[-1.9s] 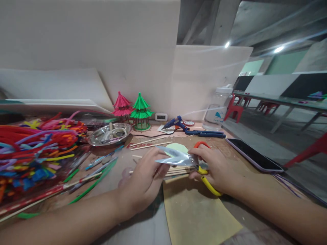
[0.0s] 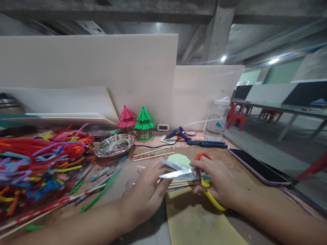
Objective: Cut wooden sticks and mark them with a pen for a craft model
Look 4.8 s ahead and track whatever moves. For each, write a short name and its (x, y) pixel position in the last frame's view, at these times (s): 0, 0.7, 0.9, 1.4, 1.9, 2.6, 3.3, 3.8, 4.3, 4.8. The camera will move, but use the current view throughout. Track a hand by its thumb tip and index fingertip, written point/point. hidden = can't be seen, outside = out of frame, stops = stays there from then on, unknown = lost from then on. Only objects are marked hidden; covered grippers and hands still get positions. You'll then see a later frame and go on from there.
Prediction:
thin wooden stick: hidden hidden hidden hidden (141, 163) (138, 165) (135, 172) (138, 168) (138, 169) (131, 171)
left hand: (171, 176)/(180, 176) (166, 173)/(178, 173) (166, 173)/(176, 176) (173, 174)/(174, 183) (176, 187)/(170, 196) (171, 187)/(163, 200) (174, 184)/(172, 191) (175, 194)/(169, 204) (176, 194)/(171, 203) (173, 181)/(176, 186)
right hand: (189, 186)/(190, 167) (190, 188)/(190, 168) (190, 188)/(189, 169) (191, 182)/(191, 170) (189, 180)/(190, 167) (190, 181)/(190, 167) (189, 182)/(189, 167) (190, 180)/(189, 167) stops

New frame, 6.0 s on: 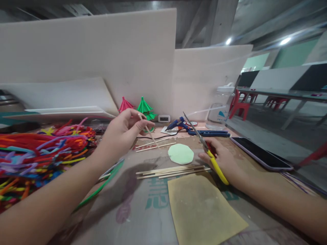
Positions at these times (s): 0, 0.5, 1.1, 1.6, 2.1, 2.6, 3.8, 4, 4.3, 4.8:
scissors with red and yellow handles: (206, 148) (204, 150) (206, 153) (205, 151) (205, 151) (218, 147) (202, 160) (201, 161) (205, 157) (201, 159)
thin wooden stick: (149, 132) (157, 142) (154, 143) (154, 143) (154, 143) (154, 143) (154, 143) (154, 143) hidden hidden
thin wooden stick: (159, 170) (159, 170) (181, 167) (177, 161) (178, 161) (183, 156) (170, 155) (169, 156) (168, 145) (170, 144)
left hand: (150, 121)/(144, 123) (146, 147)/(140, 148) (170, 173)/(171, 178) (161, 169)/(163, 174) (160, 169)/(164, 173) (155, 164)/(160, 164) (162, 157)/(168, 159) (162, 157)/(167, 158) (170, 151)/(170, 143) (175, 151)/(173, 135)
right hand: (196, 152)/(199, 143) (194, 154)/(196, 146) (196, 154)/(196, 145) (195, 155)/(196, 143) (194, 155)/(195, 145) (203, 152)/(205, 148) (194, 168)/(195, 156) (194, 170)/(195, 157) (196, 162)/(197, 150) (192, 166)/(194, 153)

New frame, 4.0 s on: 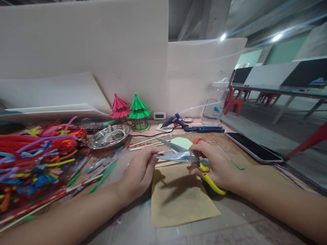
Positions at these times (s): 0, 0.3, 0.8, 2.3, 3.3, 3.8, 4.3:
scissors with red and yellow handles: (196, 158) (199, 154) (196, 156) hidden (192, 190) stops
thin wooden stick: (162, 154) (162, 143) (162, 142) (150, 146) (151, 159) (161, 164) (150, 128)
left hand: (156, 155)/(161, 156) (164, 149)/(164, 140) (168, 149)/(166, 133) (167, 151)/(171, 160) (164, 154)/(172, 158) (167, 165)/(170, 126) (151, 134)/(159, 134)
right hand: (189, 168)/(189, 155) (191, 159)/(192, 147) (187, 163)/(188, 150) unknown

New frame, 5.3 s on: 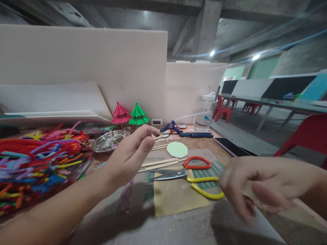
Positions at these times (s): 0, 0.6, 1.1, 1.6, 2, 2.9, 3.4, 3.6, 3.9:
scissors with red and yellow handles: (185, 174) (189, 154) (191, 141) (183, 152) (184, 155) (192, 146) (186, 156) stops
thin wooden stick: (159, 137) (147, 125) (148, 129) (157, 148) (161, 149) (161, 152) stops
left hand: (154, 139)/(159, 141) (145, 128)/(153, 136) (145, 131)/(151, 139) (158, 149)/(167, 149) (158, 153)/(175, 158) (158, 156)/(164, 146) (150, 158)/(159, 156) (149, 161)/(167, 153) (147, 158)/(165, 153)

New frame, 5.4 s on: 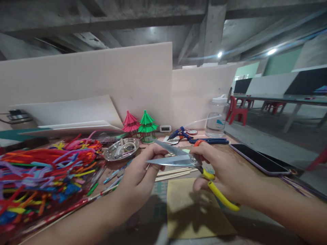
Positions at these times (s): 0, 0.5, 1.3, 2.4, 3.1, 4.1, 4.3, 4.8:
scissors with red and yellow handles: (196, 163) (196, 165) (200, 158) (199, 166) (206, 156) (205, 154) (203, 153) (202, 158)
thin wooden stick: (169, 156) (169, 160) hidden hidden (160, 147) (156, 153) (161, 153) (161, 153)
thin wooden stick: hidden hidden hidden hidden hidden (167, 172) (167, 172) (175, 170)
left hand: (161, 157)/(169, 160) (158, 164)/(171, 162) (165, 158)/(167, 171) (162, 164)/(168, 173) (161, 144)/(165, 156) (153, 142)/(149, 144) (152, 156)/(150, 156) (167, 172)/(167, 177)
right hand: (187, 184)/(189, 157) (188, 189)/(190, 162) (190, 179)/(188, 152) (190, 193)/(192, 165) (193, 166)/(191, 146) (191, 164)/(190, 144) (192, 162)/(191, 145) (188, 167)/(191, 152)

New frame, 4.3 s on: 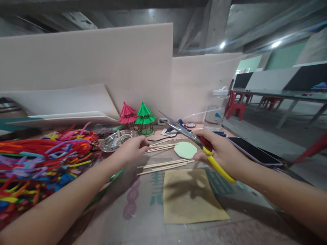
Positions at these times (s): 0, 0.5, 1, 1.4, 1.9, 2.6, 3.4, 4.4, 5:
scissors with red and yellow handles: (201, 145) (199, 150) (203, 146) (210, 143) (201, 153) (194, 155) (193, 158) (195, 158) (196, 153)
thin wooden stick: (165, 163) (172, 162) (167, 161) (183, 160) (169, 137) (169, 139) (168, 145) hidden (164, 141)
left hand: (149, 148)/(148, 148) (164, 163)/(163, 168) (158, 150)/(161, 150) (169, 167)/(176, 170) (163, 145)/(169, 148) (161, 145)/(165, 152) (166, 149)/(166, 159) (168, 152)/(169, 162) (163, 143)/(167, 157)
right hand: (190, 154)/(189, 137) (186, 158)/(189, 144) (190, 153)/(191, 137) (192, 152)/(193, 147) (188, 160)/(187, 151) (189, 162)/(188, 156) (182, 170)/(185, 159) (184, 172)/(188, 160) (187, 168)/(184, 146)

